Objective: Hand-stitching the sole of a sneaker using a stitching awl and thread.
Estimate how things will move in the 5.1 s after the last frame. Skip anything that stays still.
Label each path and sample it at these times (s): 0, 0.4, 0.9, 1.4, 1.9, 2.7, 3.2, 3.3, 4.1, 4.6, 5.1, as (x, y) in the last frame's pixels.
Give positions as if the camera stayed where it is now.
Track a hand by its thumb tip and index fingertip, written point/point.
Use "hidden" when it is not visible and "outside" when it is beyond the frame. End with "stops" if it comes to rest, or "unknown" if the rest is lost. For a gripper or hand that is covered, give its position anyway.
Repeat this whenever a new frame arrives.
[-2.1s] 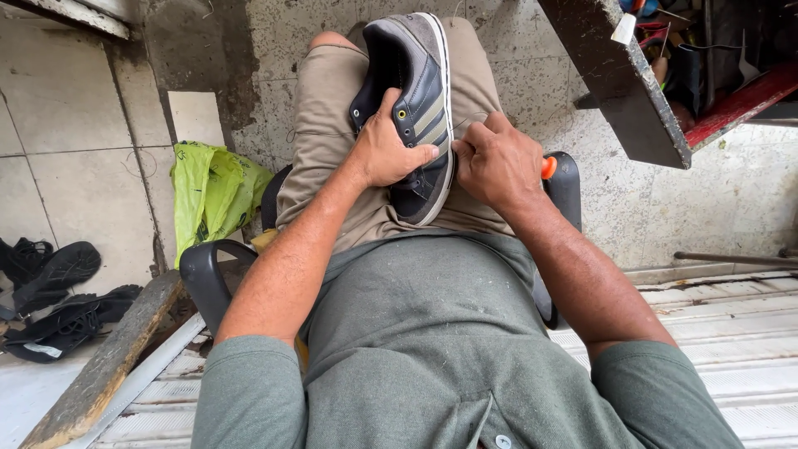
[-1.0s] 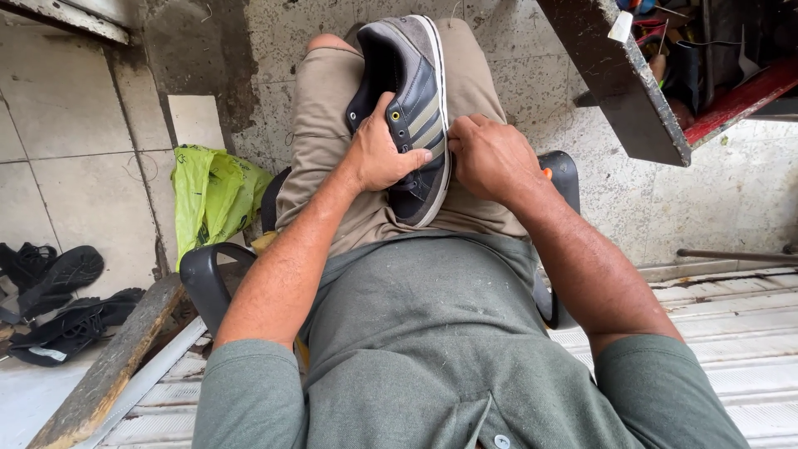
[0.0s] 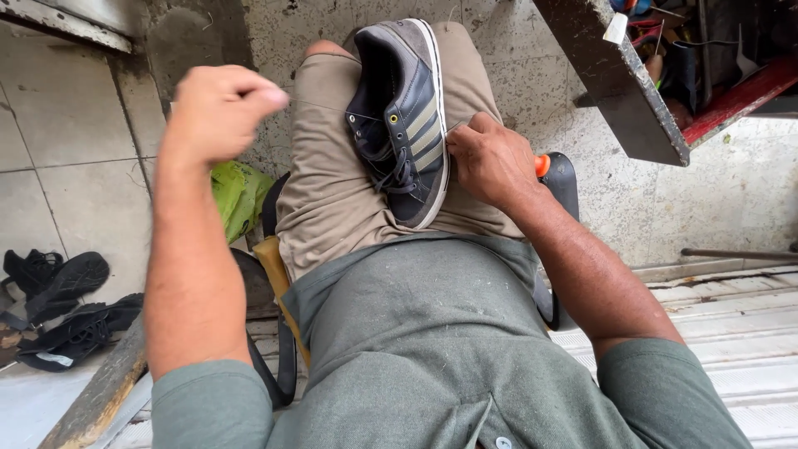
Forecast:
dark striped sneaker: (407, 121) (405, 121) (406, 123) (407, 123) (409, 119) (400, 117) (402, 128) (402, 129) (402, 127) (399, 136) (398, 133)
orange-handled stitching awl: (539, 165) (539, 163) (539, 166) (543, 165) (576, 120) (643, 196) (458, 234) stops
thin dark thread: (334, 109) (367, 132) hidden hidden hidden (478, 145) (461, 114) (461, 114) hidden hidden hidden
left hand: (282, 97)/(286, 96) (314, 101)/(320, 119) (451, 153)/(423, 130) (435, 159)/(405, 133) (436, 137)/(403, 123) (429, 138)/(412, 124) (430, 178)/(416, 146) (436, 181)/(419, 140) (367, 181)/(385, 143) (383, 240)/(389, 229) unknown
right hand: (455, 144)/(456, 146) (453, 142)/(454, 145) (451, 149)/(458, 151) (450, 159)/(459, 154) (448, 156)/(497, 131) (542, 178)/(528, 170) (480, 167)/(490, 155) (492, 144)/(506, 129) (413, 189)/(439, 161) (418, 187)/(441, 159) (427, 186)/(448, 167)

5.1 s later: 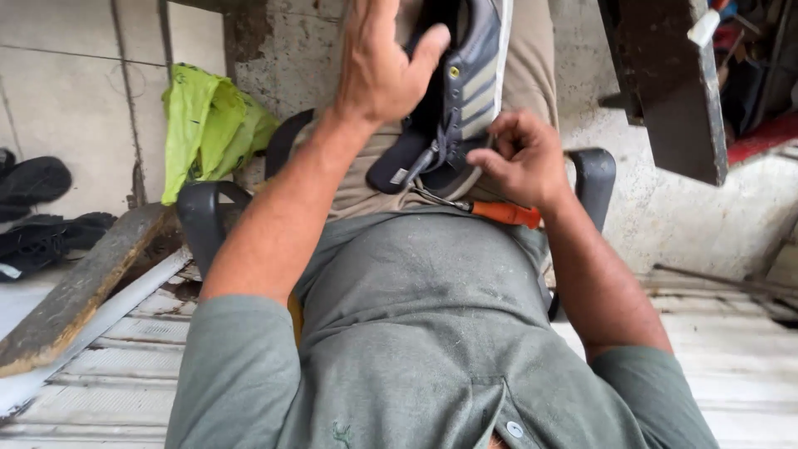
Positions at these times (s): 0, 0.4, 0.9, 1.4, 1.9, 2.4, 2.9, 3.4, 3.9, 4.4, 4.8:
dark striped sneaker: (464, 85) (467, 85) (467, 79) (459, 82) (463, 83) (454, 80) (458, 86) (462, 82) (462, 71) stops
orange-handled stitching awl: (491, 211) (491, 211) (491, 211) (491, 211) (491, 211) (491, 211) (491, 211) (489, 207) (562, 199) (544, 170) (541, 173)
thin dark thread: hidden (529, 116) (543, 143) (521, 99) (527, 108) (315, 99) (243, 109) (347, 90) (505, 60) stops
right hand: (472, 152)/(499, 136) (555, 139)/(568, 121) (591, 219)/(605, 215) (526, 106)/(547, 130) (542, 111)/(540, 120) (461, 118)/(514, 106) (460, 121)/(503, 117) (496, 218)/(500, 188) (559, 224)/(554, 196) (540, 187)/(541, 159) (536, 189)/(538, 161)

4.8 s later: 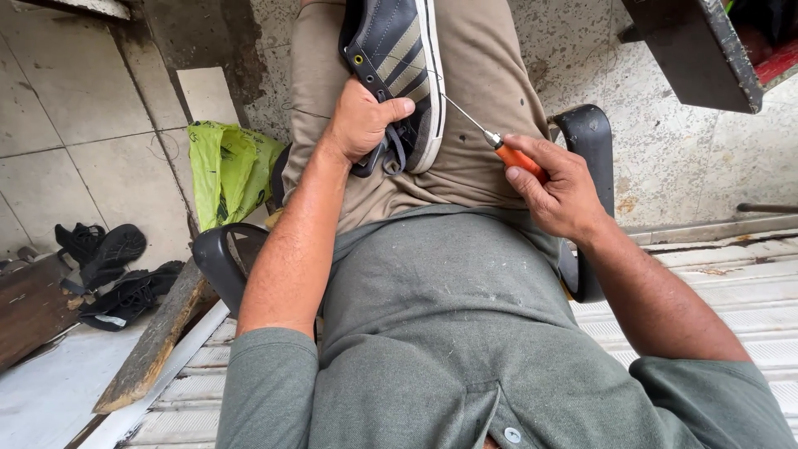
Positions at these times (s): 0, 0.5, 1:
orange-handled stitching awl: (509, 153) (520, 139) (508, 94)
left hand: (415, 103)/(416, 68) (416, 106)/(418, 81) (412, 112)/(419, 91)
right hand: (510, 170)/(507, 140) (527, 154)/(515, 126) (522, 101)/(511, 95)

